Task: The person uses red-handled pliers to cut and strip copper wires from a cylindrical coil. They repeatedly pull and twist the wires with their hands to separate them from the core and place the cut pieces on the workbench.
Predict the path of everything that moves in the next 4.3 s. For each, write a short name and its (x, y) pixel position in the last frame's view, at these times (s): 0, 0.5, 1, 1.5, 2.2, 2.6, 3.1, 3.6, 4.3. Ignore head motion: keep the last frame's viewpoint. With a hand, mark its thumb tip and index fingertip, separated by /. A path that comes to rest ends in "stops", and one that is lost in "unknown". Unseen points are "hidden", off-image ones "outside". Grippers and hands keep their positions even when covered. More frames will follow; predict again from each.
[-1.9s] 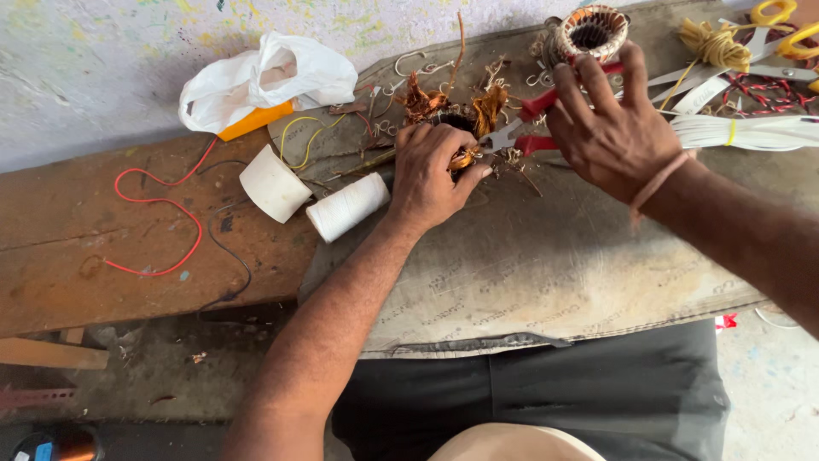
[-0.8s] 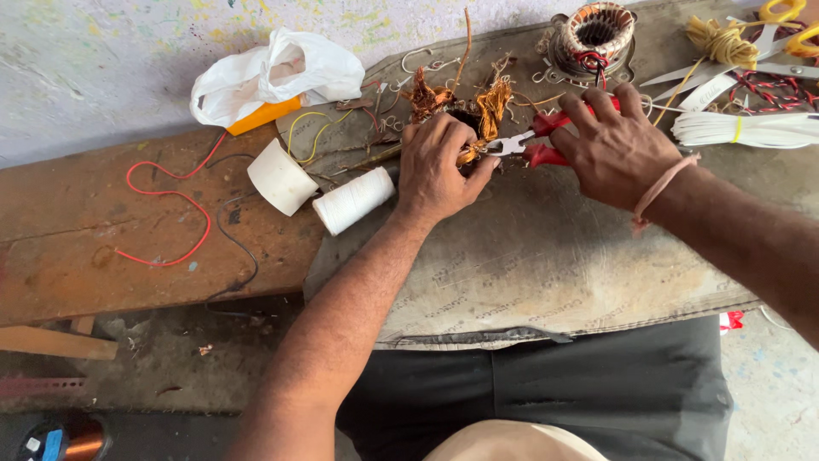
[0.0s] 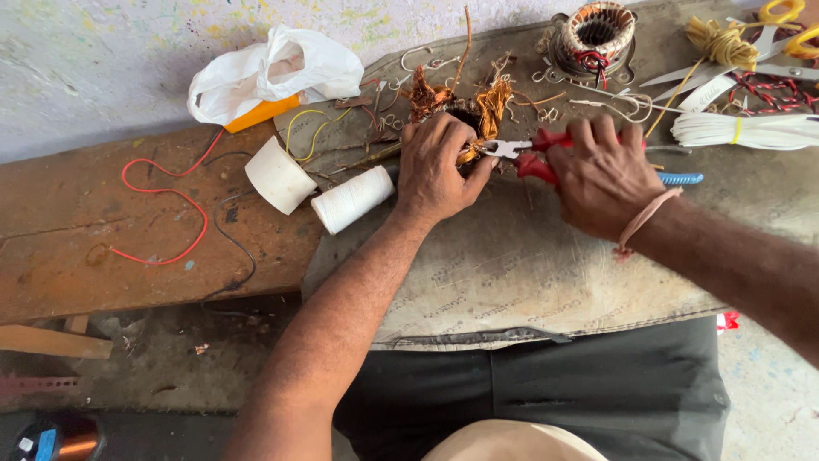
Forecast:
red-handled cutting pliers: (540, 154) (537, 157) (539, 134) (540, 144) (549, 157) (574, 151) (571, 150) (560, 148) (551, 144)
left hand: (489, 159)/(472, 140) (488, 161)/(473, 139) (488, 162)/(472, 141) (489, 164)/(470, 141) (493, 166)/(475, 136) (491, 170)/(486, 127) (487, 140)/(477, 120) (471, 136)/(474, 117) (489, 157)/(470, 139)
right hand: (560, 185)/(558, 152) (547, 178)/(544, 132) (564, 142)/(569, 109) (556, 157)/(558, 128) (553, 172)/(568, 144) (565, 157)/(589, 150) (556, 161)/(584, 143) (562, 164)/(597, 136) (568, 177)/(564, 147)

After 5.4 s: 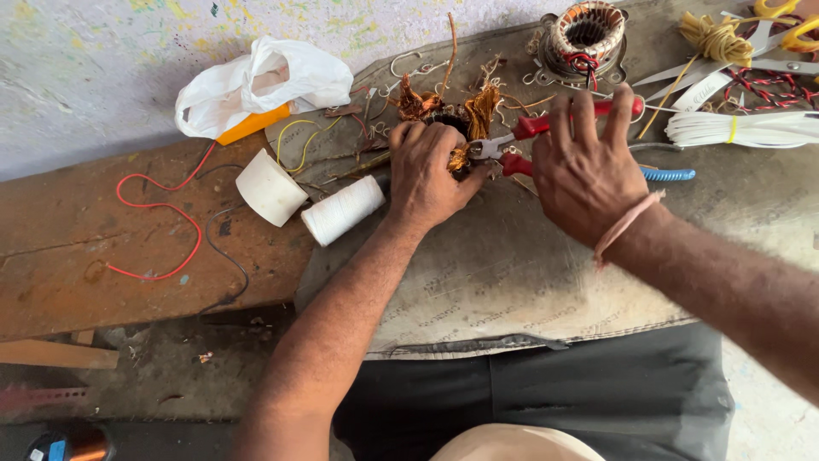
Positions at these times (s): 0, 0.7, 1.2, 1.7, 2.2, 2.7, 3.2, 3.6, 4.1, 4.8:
red-handled cutting pliers: (527, 145) (530, 140) (530, 145) (525, 145) (531, 146) (532, 150) (561, 142) (554, 145) (541, 141) (527, 148)
left hand: (486, 166)/(460, 148) (489, 161)/(460, 150) (486, 159)/(458, 151) (485, 159)/(458, 151) (485, 163)/(459, 149) (486, 162)/(460, 123) (487, 169)/(469, 126) (475, 140)/(462, 139) (444, 127)/(446, 120) (481, 163)/(454, 107)
right hand: (542, 167)/(564, 145) (538, 158)/(550, 127) (540, 169)/(529, 136) (534, 168)/(528, 135) (562, 168)/(554, 137) (546, 155)/(554, 133) (547, 148)/(576, 132) (541, 155)/(572, 135) (540, 156)/(573, 146) (555, 163)/(560, 135)

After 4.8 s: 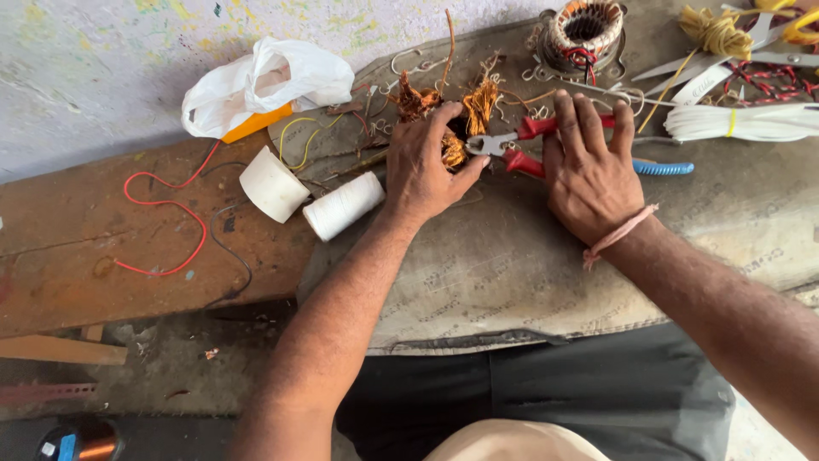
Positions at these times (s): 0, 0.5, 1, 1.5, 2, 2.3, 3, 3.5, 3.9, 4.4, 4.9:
red-handled cutting pliers: (527, 145) (522, 136) (499, 106) (522, 138) (522, 140) (555, 127) (541, 143) (532, 147) (534, 149) (549, 161) (549, 161)
left hand: (482, 160)/(455, 105) (480, 164)/(450, 98) (482, 163)/(449, 95) (479, 161)/(450, 95) (479, 163)/(448, 98) (479, 162)/(445, 94) (450, 127)/(442, 105) (480, 161)/(436, 97) (453, 143)/(403, 98) (437, 134)/(398, 100) (429, 138)/(390, 87)
right hand: (555, 159)/(560, 131) (547, 148)/(563, 124) (547, 109)/(507, 78) (521, 159)/(543, 120) (542, 149)/(543, 118) (552, 147)/(559, 116) (549, 160)/(559, 125) (534, 166)/(550, 127) (524, 171)/(550, 124) (485, 194)/(473, 140) (487, 192)/(468, 146)

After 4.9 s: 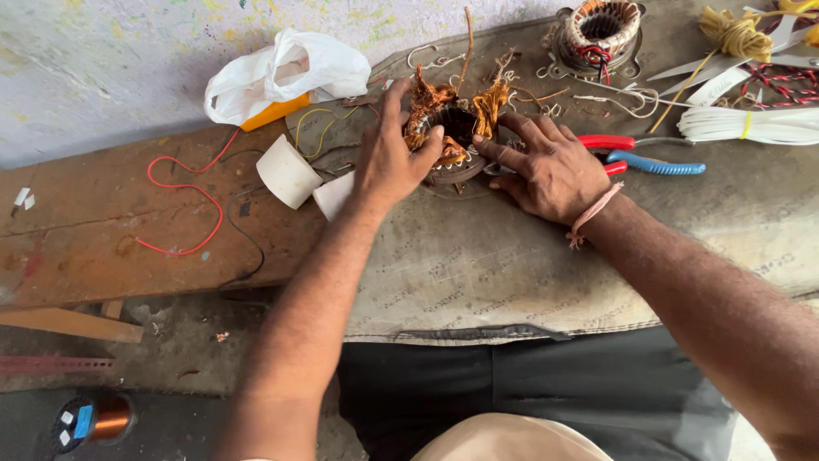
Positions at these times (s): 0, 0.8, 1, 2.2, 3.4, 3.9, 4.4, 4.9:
red-handled cutting pliers: (553, 158) (553, 158) (553, 158) (553, 158) (551, 161) (563, 163) (593, 142) (660, 117)
left hand: (439, 132)/(403, 80) (398, 134)/(404, 116) (399, 129)/(405, 116) (407, 102)/(403, 97) (392, 111)/(393, 103) (387, 86)/(380, 108) (442, 130)/(424, 109) (468, 195)/(463, 140)
right hand: (493, 187)/(475, 140) (494, 186)/(474, 144) (492, 184)/(472, 142) (497, 175)/(484, 132) (527, 194)/(554, 147) (556, 194)/(592, 179) (588, 166)/(617, 165) (664, 150)/(654, 123)

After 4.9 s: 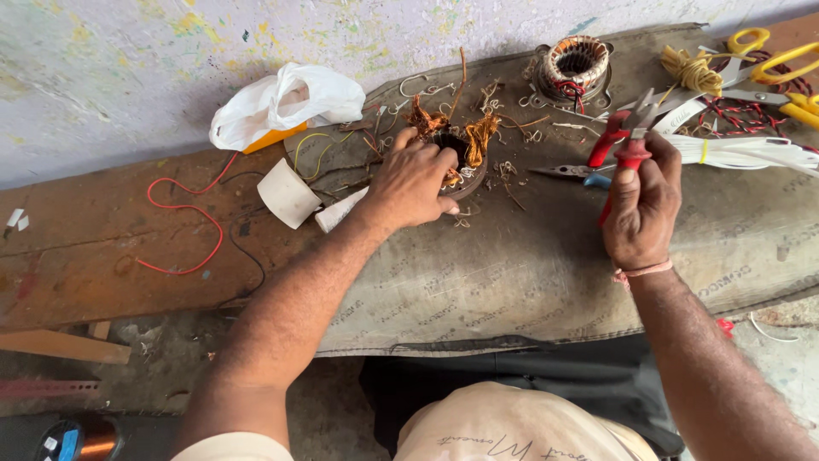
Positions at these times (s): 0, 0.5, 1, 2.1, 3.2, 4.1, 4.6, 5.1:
red-handled cutting pliers: (623, 146) (616, 147) (615, 146) (529, 187) (546, 186) stops
left hand: (455, 214)/(450, 163) (482, 189)/(462, 138) (470, 175)/(444, 154) (459, 158)/(445, 152) (498, 130)/(451, 138) (477, 128)/(456, 136) (480, 137)/(467, 127) (473, 142)/(476, 131)
right hand: (627, 175)/(619, 151) (618, 162)/(614, 150) (616, 164)/(610, 142) (505, 193)/(523, 153) (452, 190)/(485, 145) (452, 193)/(480, 134) stops

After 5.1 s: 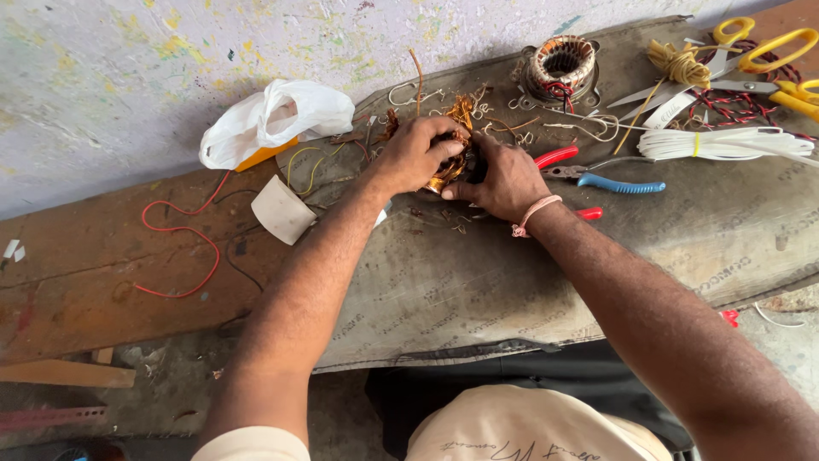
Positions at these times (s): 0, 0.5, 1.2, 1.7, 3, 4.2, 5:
red-handled cutting pliers: (535, 187) (535, 187) (535, 187) (535, 187) (520, 192) (529, 168) (528, 178)
cylindrical stator with frayed copper windings: (448, 154) (448, 153) (447, 155) (445, 157) (408, 176) (426, 159) (423, 158)
left hand: (459, 148)/(462, 137) (465, 137)/(450, 142) (470, 139)/(452, 119) (465, 128)/(451, 113) (445, 313)/(426, 243) (454, 172)/(437, 136) (452, 173)/(435, 137)
right hand: (444, 197)/(466, 139) (445, 197)/(470, 143) (444, 198)/(472, 143) (442, 198)/(469, 141) (539, 227)/(548, 187) (545, 185)/(548, 168) (537, 205)/(553, 165)

